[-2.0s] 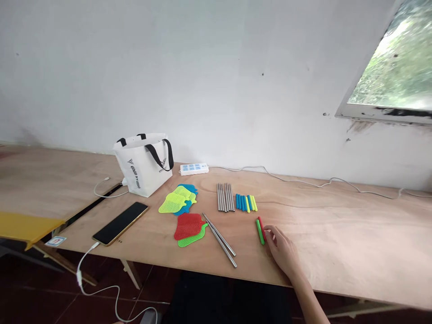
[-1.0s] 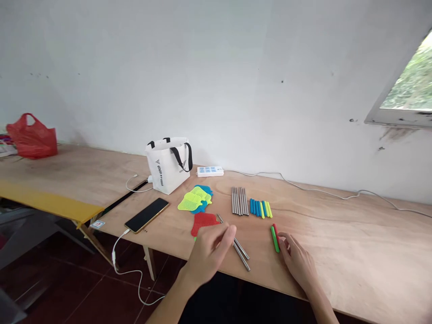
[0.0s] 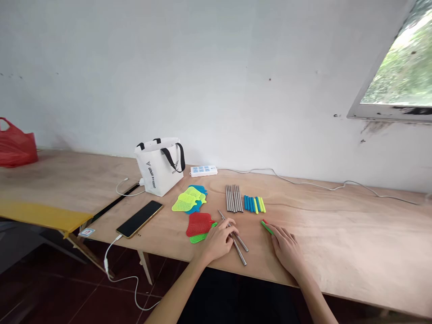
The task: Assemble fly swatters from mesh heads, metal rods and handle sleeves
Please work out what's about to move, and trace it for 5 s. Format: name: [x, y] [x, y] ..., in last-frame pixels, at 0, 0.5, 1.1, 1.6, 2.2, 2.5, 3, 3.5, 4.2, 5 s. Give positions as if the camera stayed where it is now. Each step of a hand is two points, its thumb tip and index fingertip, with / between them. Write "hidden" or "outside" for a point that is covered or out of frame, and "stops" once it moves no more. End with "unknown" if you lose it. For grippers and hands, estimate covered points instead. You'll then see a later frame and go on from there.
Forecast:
red mesh swatter head: [199, 223] [199, 223] [199, 223] [199, 223] [199, 223] [191, 232] [172, 255] [168, 241] [169, 233] [179, 223]
green mesh swatter head: [198, 238] [198, 238] [198, 238] [198, 238] [198, 238] [195, 247] [192, 239] [189, 227] [195, 224] [198, 217]
green handle sleeve: [268, 229] [268, 231] [275, 228] [276, 229] [276, 231] [275, 232] [273, 232] [273, 232] [272, 232] [275, 236]
red handle sleeve: [265, 222] [264, 225] [275, 225] [273, 225] [272, 223] [269, 226] [268, 226] [268, 226] [268, 226] [273, 231]
silver metal rod: [236, 233] [237, 232] [236, 231] [235, 229] [234, 230] [234, 230] [228, 230] [228, 225] [226, 220] [226, 220]
silver metal rod: [237, 248] [243, 241] [244, 240] [245, 239] [244, 237] [245, 236] [244, 234] [245, 236] [241, 236] [233, 238]
left hand: [229, 237]/[237, 237] [231, 233]/[236, 234] [230, 230]/[236, 231] [235, 233]/[238, 229] [236, 234]/[236, 231] [236, 234]/[236, 230] [236, 234]/[237, 231] [237, 233]/[238, 230] [194, 236]/[194, 221] [191, 235]/[208, 218]
right hand: [274, 236]/[263, 222] [276, 237]/[264, 225] [283, 232]/[278, 229] [278, 233]/[277, 230] [278, 232]/[277, 232] [275, 232]/[273, 232] [274, 232]/[272, 232] [273, 233]/[272, 233] [272, 233]/[271, 232] [245, 242]/[237, 229]

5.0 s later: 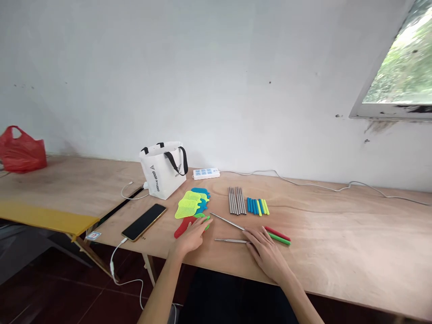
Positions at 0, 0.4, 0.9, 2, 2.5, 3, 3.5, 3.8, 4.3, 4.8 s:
green handle sleeve: [280, 239] [280, 239] [275, 237] [267, 239] [265, 237] [270, 232] [269, 234] [268, 235] stops
red handle sleeve: [278, 234] [278, 234] [272, 231] [269, 231] [265, 230] [284, 239] [281, 239] [280, 240] [275, 237] hidden
silver metal rod: [229, 222] [238, 234] [246, 237] [242, 232] stops
silver metal rod: [238, 241] [239, 238] [247, 241] [243, 234] [244, 235] stops
left hand: [195, 238]/[212, 221] [227, 237]/[234, 226] [243, 240]/[244, 235] [238, 234]/[243, 233] [241, 235]/[246, 234] [241, 235]/[246, 232] [241, 236]/[247, 232] [240, 235]/[246, 233] [240, 234]/[245, 232] [243, 240]/[242, 236]
right hand: [249, 245]/[242, 232] [258, 244]/[254, 242] [277, 241]/[275, 241] [270, 241]/[266, 237] [266, 239]/[263, 237] [274, 234]/[269, 231] [274, 236]/[267, 233] [274, 237]/[266, 232] [272, 237]/[265, 233] [270, 238]/[263, 234]

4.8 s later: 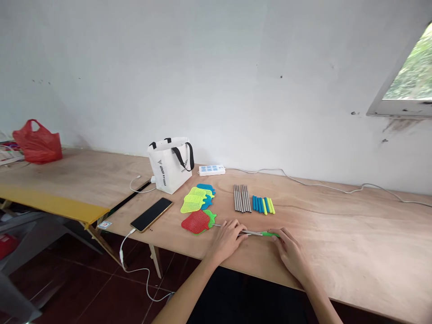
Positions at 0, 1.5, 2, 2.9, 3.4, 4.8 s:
green handle sleeve: [271, 235] [264, 239] [259, 230] [252, 219] [255, 223] [259, 227]
red handle sleeve: hidden [269, 231] [275, 234] [270, 232] [268, 236] [263, 242]
silver metal rod: [246, 231] [245, 234] [241, 228] [237, 224] [242, 226] [243, 228]
right hand: [275, 237]/[267, 232] [265, 242]/[259, 238] [273, 236]/[268, 232] [273, 236]/[266, 233] [268, 238]/[264, 236] [261, 243]/[259, 242]

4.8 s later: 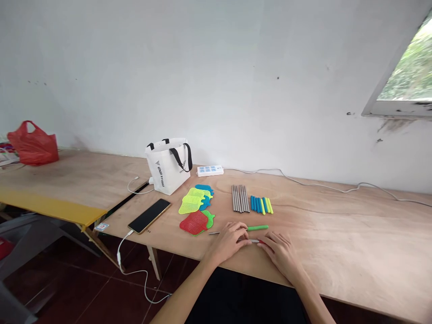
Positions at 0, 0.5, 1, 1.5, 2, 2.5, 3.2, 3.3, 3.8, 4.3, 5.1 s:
green handle sleeve: [258, 228] [258, 229] [257, 227] [256, 227] [261, 230] [272, 234] [291, 239] [292, 239] [291, 240] [296, 244] [271, 231]
red handle sleeve: [262, 242] [267, 241] [266, 237] [265, 235] stops
silver metal rod: [242, 229] [242, 230] [241, 228] [239, 226] [244, 224] [252, 225] [253, 227] [254, 227] [253, 228] [254, 229] [250, 226]
silver metal rod: [243, 239] [247, 237] [245, 233] [245, 231] [246, 229] [247, 230] [248, 231] [248, 231] [248, 230] [250, 230] [244, 228]
left hand: [252, 244]/[249, 241] [248, 239]/[249, 238] [242, 235]/[247, 234] [239, 233]/[243, 231] [237, 230]/[241, 228] [239, 230]/[244, 227] [240, 232]/[246, 230] [240, 232]/[246, 230] [241, 232]/[247, 229] [242, 233]/[247, 229] [219, 223]/[219, 213]
right hand: [260, 243]/[258, 243] [262, 242]/[260, 241] [264, 239]/[261, 230] [263, 239]/[261, 233] [265, 237]/[264, 236] [266, 237]/[262, 235] [267, 237]/[262, 235] [266, 238]/[262, 235] [266, 238]/[261, 234] [268, 239]/[261, 233] [266, 236]/[267, 231]

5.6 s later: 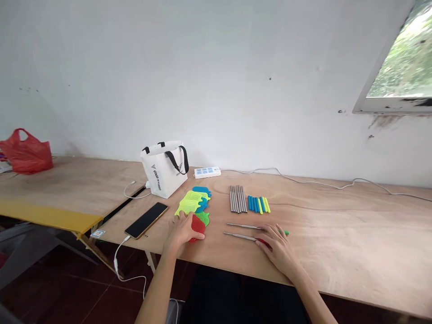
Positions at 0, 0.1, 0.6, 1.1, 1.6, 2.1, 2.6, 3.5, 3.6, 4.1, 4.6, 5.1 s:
red mesh swatter head: [196, 227] [196, 226] [213, 212] [221, 214] [229, 221] [233, 220] [233, 221] [232, 224] [232, 223] [233, 227] stops
red handle sleeve: [263, 242] [262, 240] [294, 241] [298, 249] [294, 248] [300, 249] [306, 252] [306, 251] [307, 252] [309, 252] stops
silver metal rod: [242, 237] [242, 237] [252, 224] [255, 224] [253, 230] [257, 231] [261, 229] [263, 229] [263, 230] [266, 236] stops
left hand: [201, 236]/[193, 216] [202, 237]/[193, 214] [215, 211]/[208, 198] [226, 212]/[224, 212] [234, 219]/[233, 221] [242, 225]/[243, 225] [243, 224]/[243, 229] [244, 226]/[242, 230] [244, 226]/[242, 231] [246, 231]/[244, 234] [246, 233]/[242, 236] [247, 235]/[241, 238]
right hand: [259, 240]/[255, 239] [260, 240]/[256, 239] [271, 236]/[260, 228] [267, 234]/[261, 230] [266, 237]/[256, 230] [264, 237]/[256, 230] [269, 236]/[259, 231] [273, 240]/[260, 228] [269, 238]/[259, 229] [266, 237]/[258, 229] [268, 240]/[258, 233] [267, 240]/[257, 233]

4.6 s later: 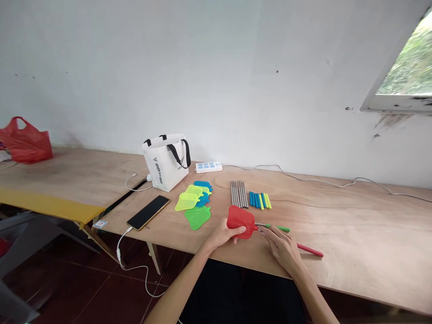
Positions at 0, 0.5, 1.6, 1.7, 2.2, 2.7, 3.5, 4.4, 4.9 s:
red mesh swatter head: [241, 221] [242, 223] [242, 223] [242, 223] [243, 223] [239, 221] [236, 220] [228, 224] [230, 223]
red handle sleeve: [311, 250] [311, 251] [312, 252] [312, 253] [312, 253] [309, 250] [305, 254] [298, 251] [299, 251]
silver metal rod: [269, 233] [269, 234] [270, 235] [270, 235] [270, 233] [269, 232] [264, 236] [255, 234] [256, 233]
left hand: [248, 228]/[243, 230] [248, 229]/[242, 232] [249, 229]/[244, 232] [250, 229]/[245, 232] [251, 229]/[245, 233] [246, 228]/[240, 229] [244, 226]/[239, 228] [218, 209]/[215, 201] [206, 215]/[196, 202]
right hand: [268, 235]/[258, 228] [268, 235]/[258, 228] [266, 235]/[258, 227] [266, 235]/[258, 227] [267, 235]/[259, 226] [265, 233]/[259, 232] [259, 234]/[252, 230] stops

